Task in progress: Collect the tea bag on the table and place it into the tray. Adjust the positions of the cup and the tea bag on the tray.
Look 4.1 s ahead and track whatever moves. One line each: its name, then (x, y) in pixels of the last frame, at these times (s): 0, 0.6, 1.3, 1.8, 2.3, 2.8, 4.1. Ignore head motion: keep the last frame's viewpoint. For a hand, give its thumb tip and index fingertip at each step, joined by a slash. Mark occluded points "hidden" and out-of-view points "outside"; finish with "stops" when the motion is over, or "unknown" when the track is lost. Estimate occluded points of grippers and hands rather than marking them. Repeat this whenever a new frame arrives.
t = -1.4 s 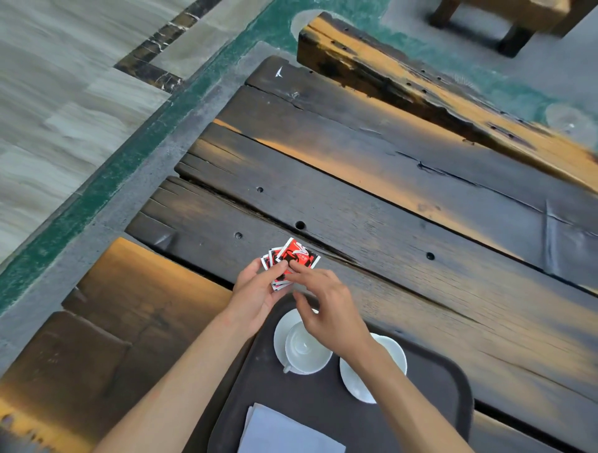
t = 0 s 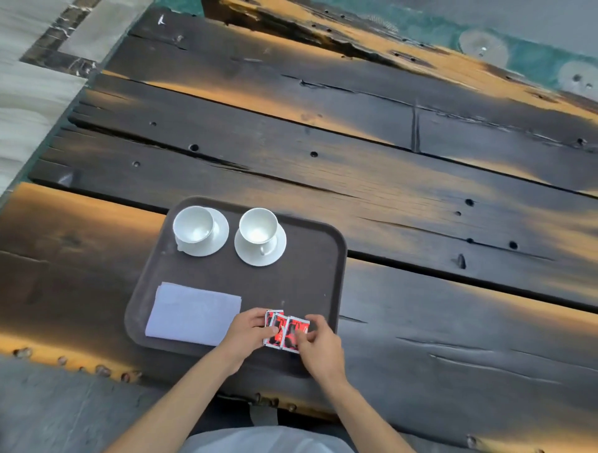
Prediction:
white cup with saucer: (260, 234) (260, 234) (260, 234) (260, 235) (289, 242) (302, 246) (301, 247)
left hand: (277, 332)/(280, 317) (279, 333)/(266, 317) (240, 224)/(238, 228) (240, 226)/(245, 225) (272, 229)/(271, 225) (287, 234)/(293, 239) (251, 205)/(260, 205)
right hand: (299, 330)/(304, 320) (304, 336)/(307, 328) (294, 227)/(294, 232) (277, 220)/(276, 223) (309, 237)/(312, 235) (323, 243)/(326, 241) (333, 224)/(333, 226)

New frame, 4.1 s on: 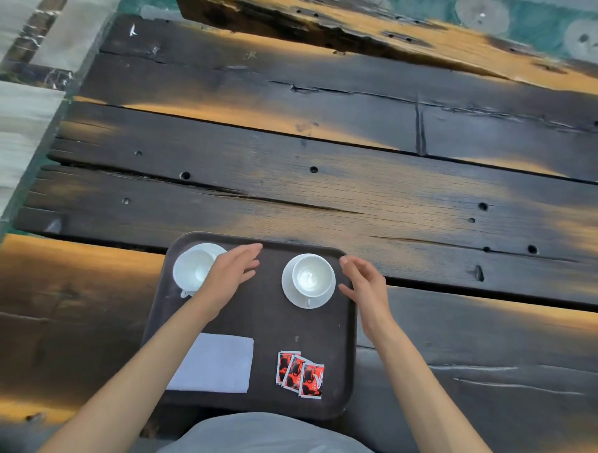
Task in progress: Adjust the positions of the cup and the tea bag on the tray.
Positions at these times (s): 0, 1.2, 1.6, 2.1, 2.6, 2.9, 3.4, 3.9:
white cup with saucer: (195, 268) (203, 270) (220, 271) stops
left hand: (253, 248)/(262, 244) (179, 264)/(181, 258) (197, 267)/(198, 261) (197, 269)/(202, 262) (198, 268)/(203, 262) (185, 277)/(193, 271) (172, 341)/(167, 332) (172, 340)/(166, 325)
right hand: (343, 260)/(342, 259) (211, 270)/(238, 263) (232, 267)/(254, 263) (235, 260)/(251, 264) (234, 257)/(247, 265) (248, 260)/(246, 269) (253, 345)/(257, 338) (250, 353)/(254, 340)

